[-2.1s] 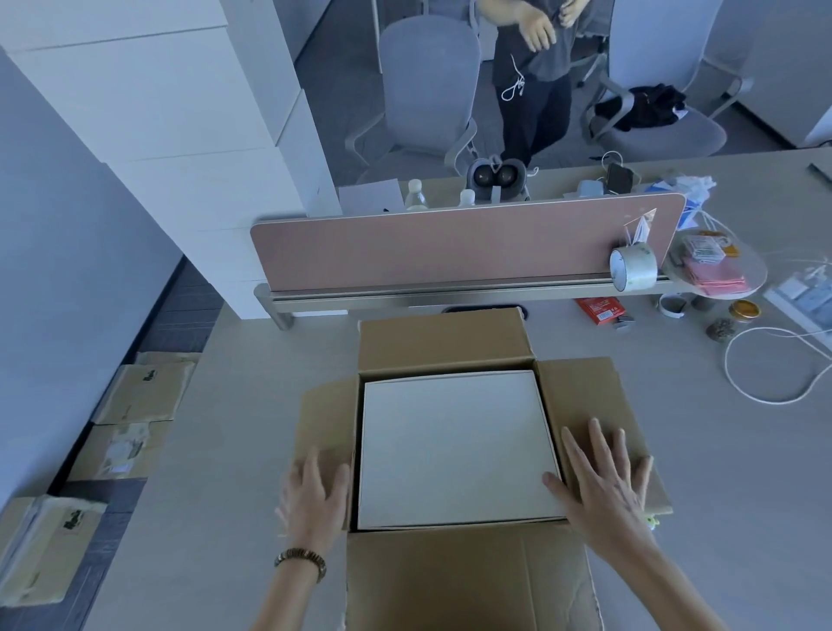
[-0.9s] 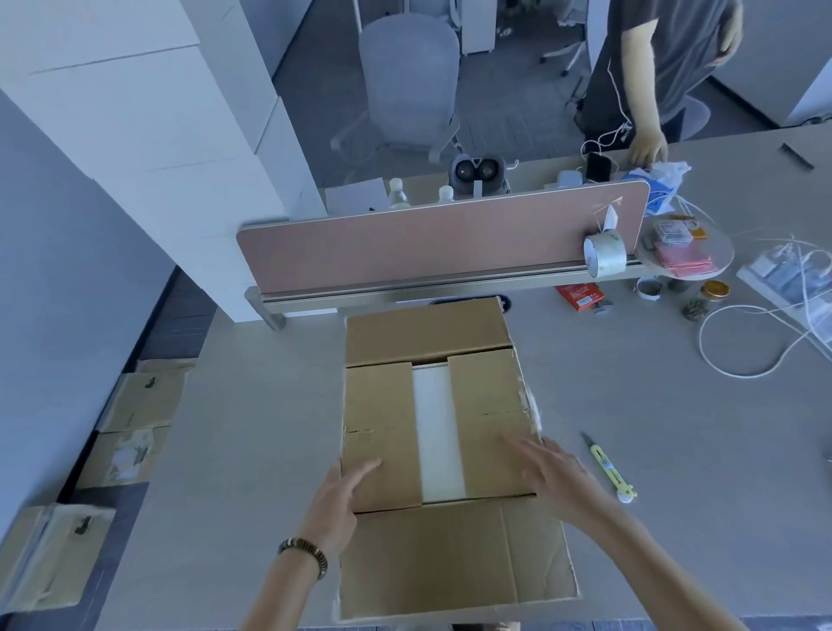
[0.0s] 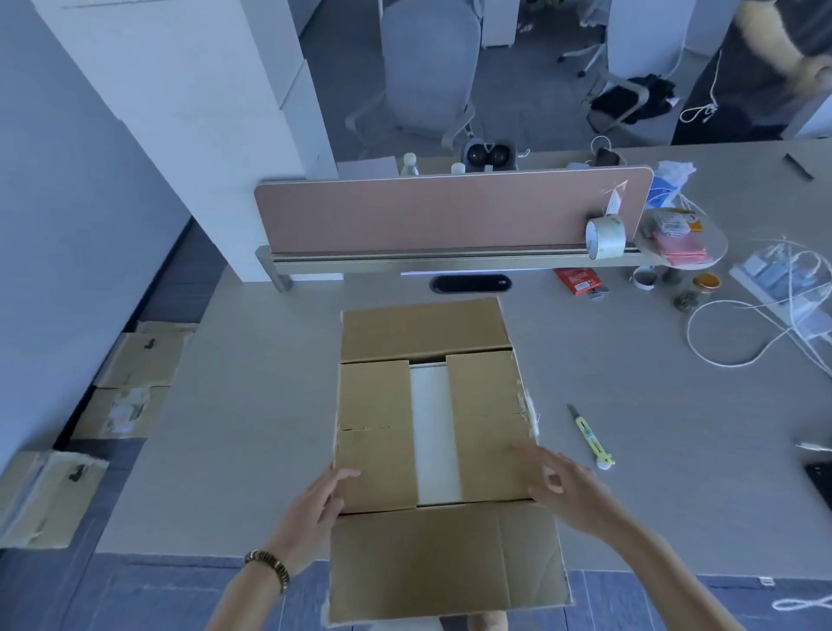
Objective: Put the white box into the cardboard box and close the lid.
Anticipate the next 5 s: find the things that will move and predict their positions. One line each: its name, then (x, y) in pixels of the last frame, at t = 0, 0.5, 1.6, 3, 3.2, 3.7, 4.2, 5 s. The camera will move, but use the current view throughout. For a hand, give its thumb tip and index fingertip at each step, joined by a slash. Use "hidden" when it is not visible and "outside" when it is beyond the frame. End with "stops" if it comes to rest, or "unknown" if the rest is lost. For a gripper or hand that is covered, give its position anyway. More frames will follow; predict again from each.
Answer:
brown cardboard box: (439, 449) (440, 454) (437, 423) (435, 418) (435, 414) (437, 439) (437, 438) (438, 428)
left hand: (339, 496)/(365, 478) (330, 568)/(346, 505) (366, 442)/(337, 401) (360, 323)/(345, 324) (343, 316)/(347, 327) (354, 379)/(345, 399) (370, 399)/(351, 392) (375, 383)/(352, 350)
right hand: (530, 485)/(510, 447) (550, 528)/(534, 466) (513, 419)/(533, 409) (500, 315)/(502, 329) (521, 306)/(504, 328) (511, 361)/(510, 367) (503, 389)/(518, 357) (503, 386)/(522, 352)

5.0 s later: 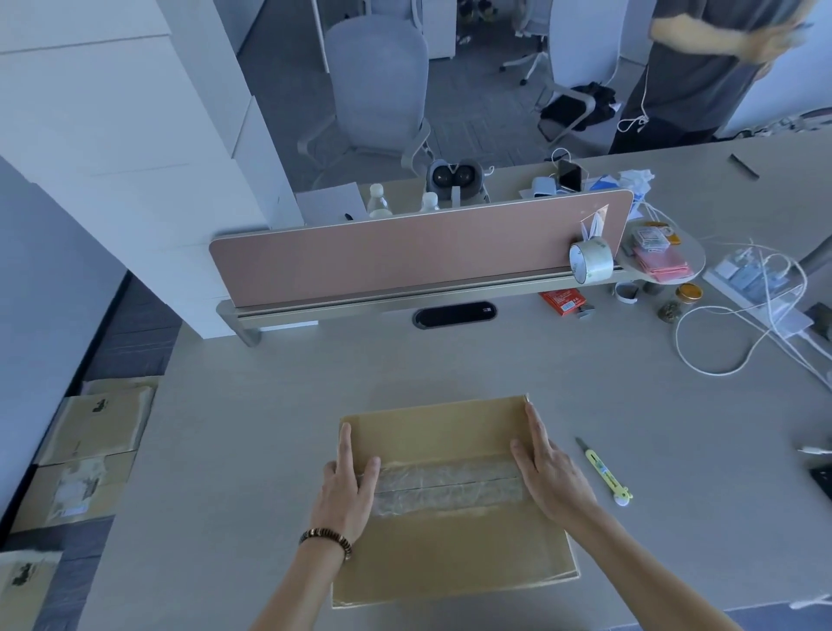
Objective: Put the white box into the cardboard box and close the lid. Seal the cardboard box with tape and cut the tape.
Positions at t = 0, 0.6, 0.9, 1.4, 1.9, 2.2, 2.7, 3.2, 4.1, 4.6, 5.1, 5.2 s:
roll of clear tape: (591, 260) (591, 260) (591, 260) (591, 260) (593, 261) (591, 266) (607, 259) (618, 270) (453, 456) (383, 496) (408, 489) (407, 489)
left hand: (375, 456)/(344, 420) (426, 410)/(413, 394) (492, 373)/(480, 365) (580, 280)/(563, 273) (592, 231)/(568, 232) (596, 224)/(573, 238) (597, 219)/(600, 220) (607, 214)/(601, 218) (374, 441)/(376, 451) (309, 485)/(316, 501) (286, 492)/(291, 515) (288, 493)/(292, 517)
right hand: (516, 441)/(531, 400) (541, 416)/(551, 391) (587, 382)/(594, 364) (632, 298)/(635, 289) (611, 253)/(612, 253) (604, 255)/(608, 261) (623, 242)/(635, 254) (635, 248)/(649, 264) (451, 427)/(469, 445) (365, 480)/(402, 490) (374, 484)/(429, 484) (374, 480)/(425, 481)

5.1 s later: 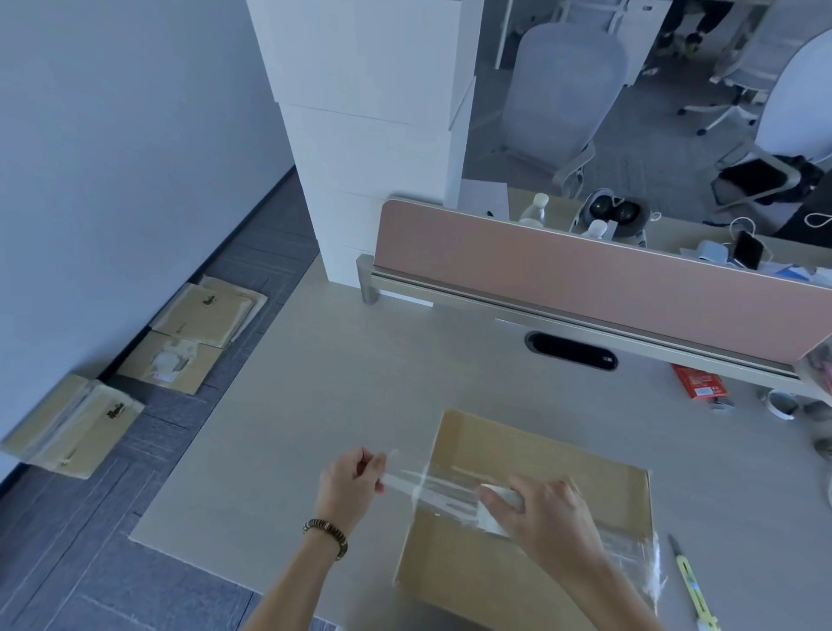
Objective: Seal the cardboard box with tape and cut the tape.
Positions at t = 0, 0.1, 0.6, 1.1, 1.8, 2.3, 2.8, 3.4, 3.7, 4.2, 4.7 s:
brown cardboard box: (526, 527) (526, 527) (526, 527) (526, 527) (526, 527) (526, 527) (536, 537) stops
roll of clear tape: (498, 510) (495, 509) (489, 506) (486, 505) (488, 499) (520, 516) (588, 538) (646, 560) (675, 573) (669, 572) (719, 587)
left hand: (380, 456)/(379, 479) (380, 457)/(378, 481) (382, 465)/(378, 489) (419, 485)/(409, 505) (477, 542)/(431, 443) (475, 537)/(438, 444) (484, 540)/(442, 447) (487, 539)/(443, 445) (488, 536)/(444, 444) (578, 592)/(511, 494) (580, 586)/(529, 495)
right hand: (483, 493)/(535, 519) (479, 487)/(531, 514) (473, 480)/(521, 508) (470, 479)/(517, 503) (475, 477)/(519, 499) (500, 499)/(548, 528) (576, 524)/(624, 535) (636, 538)/(691, 567) (634, 540)/(716, 583) (647, 534)/(687, 565) (682, 555)/(748, 591)

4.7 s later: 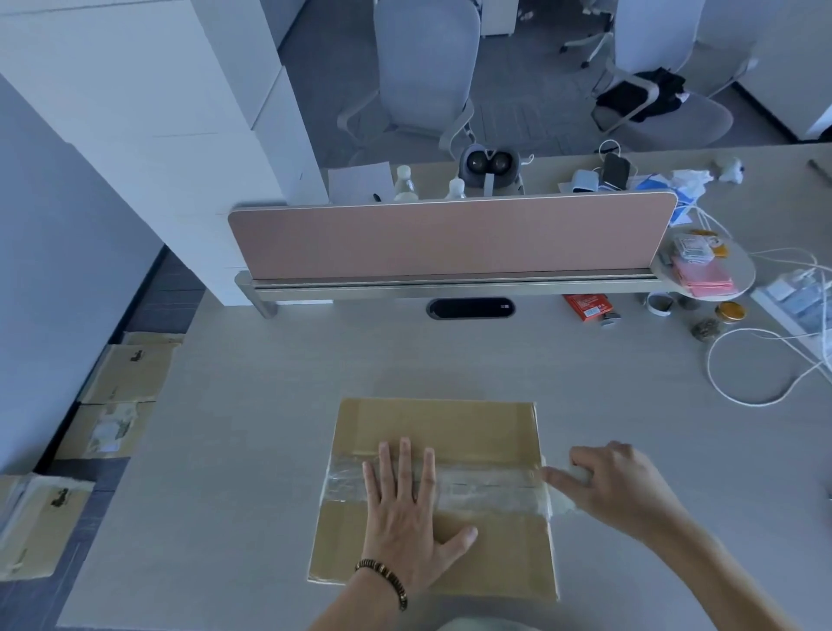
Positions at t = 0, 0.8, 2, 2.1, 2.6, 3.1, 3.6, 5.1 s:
brown cardboard box: (435, 494) (444, 492) (449, 476) (432, 474) (402, 458) stops
roll of clear tape: (567, 489) (585, 493) (591, 483) (593, 476) (557, 468) (550, 480) (543, 461) (550, 467)
yellow utility knife: (600, 486) (600, 486) (600, 486) (600, 486) (600, 486) hidden hidden (568, 488)
left hand: (474, 526)/(424, 457) (554, 534)/(497, 454) (531, 526)/(517, 448) (512, 521)/(502, 444) (475, 505)/(478, 433) (489, 515)/(470, 443) (536, 459)/(536, 439) (538, 466)/(527, 461)
right hand: (543, 470)/(603, 483) (572, 473)/(627, 487) (590, 474)/(614, 480) (575, 474)/(603, 471) (544, 459)/(574, 462) (549, 461)/(552, 471) (541, 457)/(575, 453) (562, 512)/(553, 518)

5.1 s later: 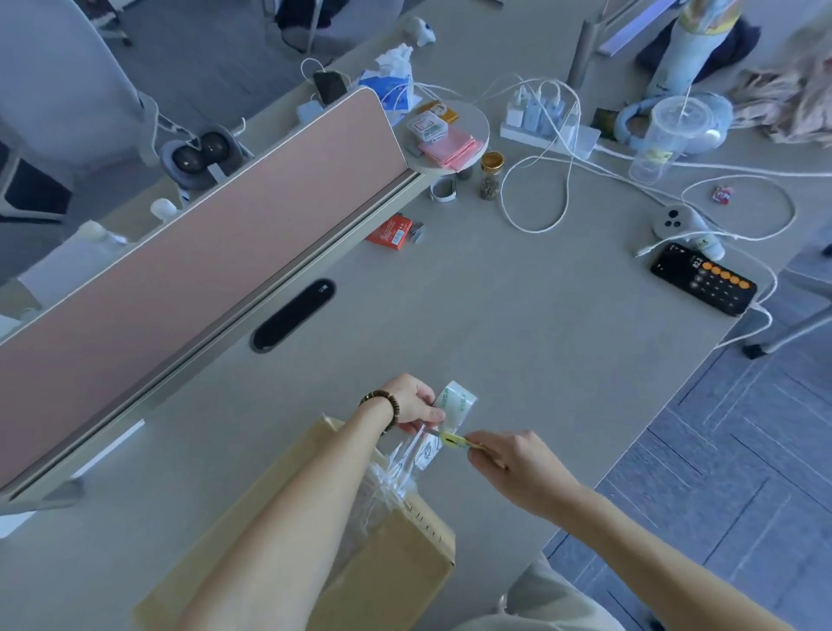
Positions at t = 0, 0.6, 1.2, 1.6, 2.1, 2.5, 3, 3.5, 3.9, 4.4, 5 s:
roll of clear tape: (452, 407) (453, 408) (452, 411) (452, 412) (454, 410) (457, 403) (453, 402) (453, 391) (448, 340) (426, 247) (385, 177)
yellow utility knife: (462, 442) (438, 449) (425, 454) (445, 471) (522, 388) (505, 364) stops
left hand: (442, 416)/(432, 418) (442, 417)/(434, 414) (439, 422)/(431, 421) (438, 421)/(431, 421) (443, 417)/(434, 414) (448, 409)/(436, 403) (449, 398)/(437, 391) (436, 393)/(420, 382) (420, 327)/(411, 321) (396, 218)/(389, 219) (358, 148)/(343, 142)
right hand: (478, 450)/(477, 458) (455, 452)/(464, 465) (438, 453)/(441, 467) (458, 471)/(456, 481) (534, 400)/(526, 399) (522, 373)/(521, 372) (459, 392)/(444, 381) (455, 397)/(473, 387) (444, 338)/(462, 336) (425, 246)/(453, 250) (376, 174)/(409, 181)

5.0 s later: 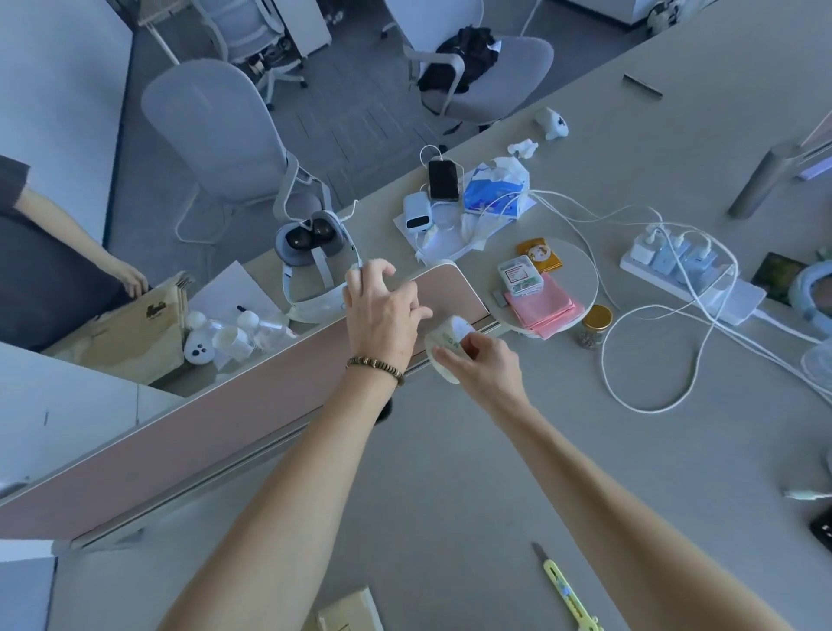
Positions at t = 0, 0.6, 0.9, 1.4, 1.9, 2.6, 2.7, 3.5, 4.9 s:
left hand: (426, 317)/(406, 318) (425, 305)/(397, 276) (419, 298)/(388, 300) (419, 300)/(396, 296) (366, 428)/(351, 382) outside outside outside outside
right hand: (438, 349)/(473, 368) (434, 336)/(463, 352) (435, 338)/(465, 352) (434, 333)/(452, 334) (442, 397)/(444, 391) outside outside outside outside

